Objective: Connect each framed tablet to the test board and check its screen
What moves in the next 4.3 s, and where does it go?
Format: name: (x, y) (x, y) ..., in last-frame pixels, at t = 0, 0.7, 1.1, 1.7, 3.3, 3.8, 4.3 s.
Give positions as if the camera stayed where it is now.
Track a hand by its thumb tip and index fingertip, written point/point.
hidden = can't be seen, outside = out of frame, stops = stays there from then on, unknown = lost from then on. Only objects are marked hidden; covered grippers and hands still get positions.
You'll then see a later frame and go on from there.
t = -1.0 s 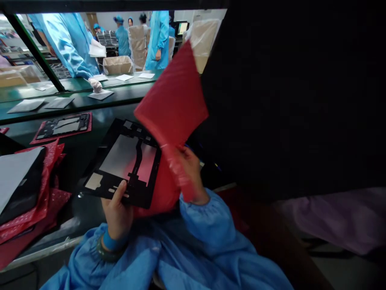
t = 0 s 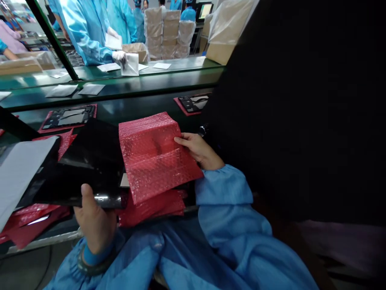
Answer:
red bubble wrap bag: (157, 155) (179, 144) (175, 143) (176, 150) hidden hidden hidden
glossy black film sheet: hidden (122, 161) (68, 148) (69, 151) hidden hidden hidden
right hand: (172, 140)/(173, 138) (198, 134)/(199, 131) (196, 131)/(196, 126) (192, 128)/(192, 123) (192, 158)/(193, 156) (193, 146)/(194, 145) (187, 146)/(187, 154)

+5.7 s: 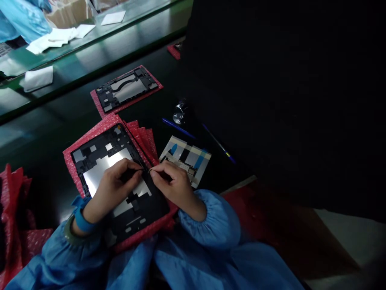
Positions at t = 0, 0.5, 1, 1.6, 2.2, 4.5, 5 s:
black framed tablet screen: (119, 184) (119, 184) (119, 184) (119, 184) (119, 184) (105, 201) (113, 187)
left hand: (141, 172)/(141, 171) (139, 172)/(142, 172) (138, 171)/(141, 172) (142, 174)/(143, 175) (143, 177)/(144, 178) (104, 232)/(104, 222) (97, 215)/(100, 202)
right hand: (152, 170)/(150, 176) (152, 170)/(150, 175) (153, 170)/(151, 175) (152, 172)/(150, 177) (150, 176)/(146, 177) (168, 163)/(167, 159) (167, 168)/(159, 160)

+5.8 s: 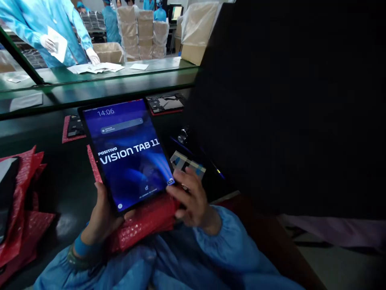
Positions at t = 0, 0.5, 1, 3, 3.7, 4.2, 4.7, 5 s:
left hand: (101, 181)/(129, 183) (99, 188)/(138, 191) (101, 194)/(135, 204) unknown
right hand: (177, 212)/(167, 186) (156, 184)/(150, 157) (148, 167)/(141, 144) (187, 199)/(176, 192) (129, 224)/(123, 226) (193, 130)/(193, 131) (184, 115)/(184, 120) (184, 118)/(184, 123)

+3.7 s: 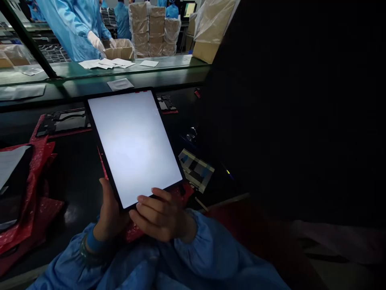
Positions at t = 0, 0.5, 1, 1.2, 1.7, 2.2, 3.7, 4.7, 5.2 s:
black framed tablet screen: (134, 147) (139, 146) (135, 144) (137, 143) (132, 138) hidden (146, 133) (144, 133) (145, 137)
left hand: (102, 174)/(136, 171) (103, 177)/(128, 169) (105, 173)/(130, 165) (106, 173)/(123, 162) (111, 171)/(121, 162) unknown
right hand: (137, 214)/(131, 216) (209, 124)/(207, 126) (200, 108)/(197, 114) (199, 112)/(197, 117) (193, 115)/(189, 118) (195, 120)/(189, 125) (194, 127)/(195, 129) (195, 126)/(195, 129) (213, 124)/(192, 130)

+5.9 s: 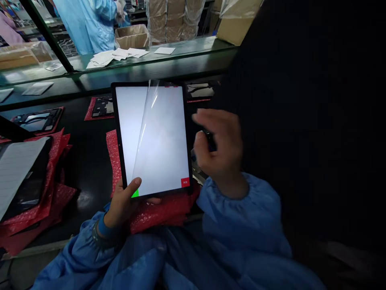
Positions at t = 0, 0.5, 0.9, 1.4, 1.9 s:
black framed tablet screen: (153, 139) (149, 134) (145, 130) (146, 131) (148, 132)
right hand: (198, 131)/(190, 119) (163, 197)/(147, 207) outside/(162, 254) (207, 175)/(196, 166) (205, 186)/(200, 170)

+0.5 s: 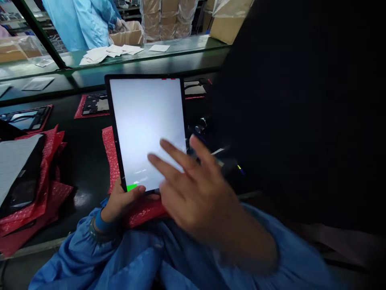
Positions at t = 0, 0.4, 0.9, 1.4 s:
right hand: (160, 187)/(145, 198) (165, 286)/(160, 243) (203, 166)/(192, 159) (201, 177)/(196, 162)

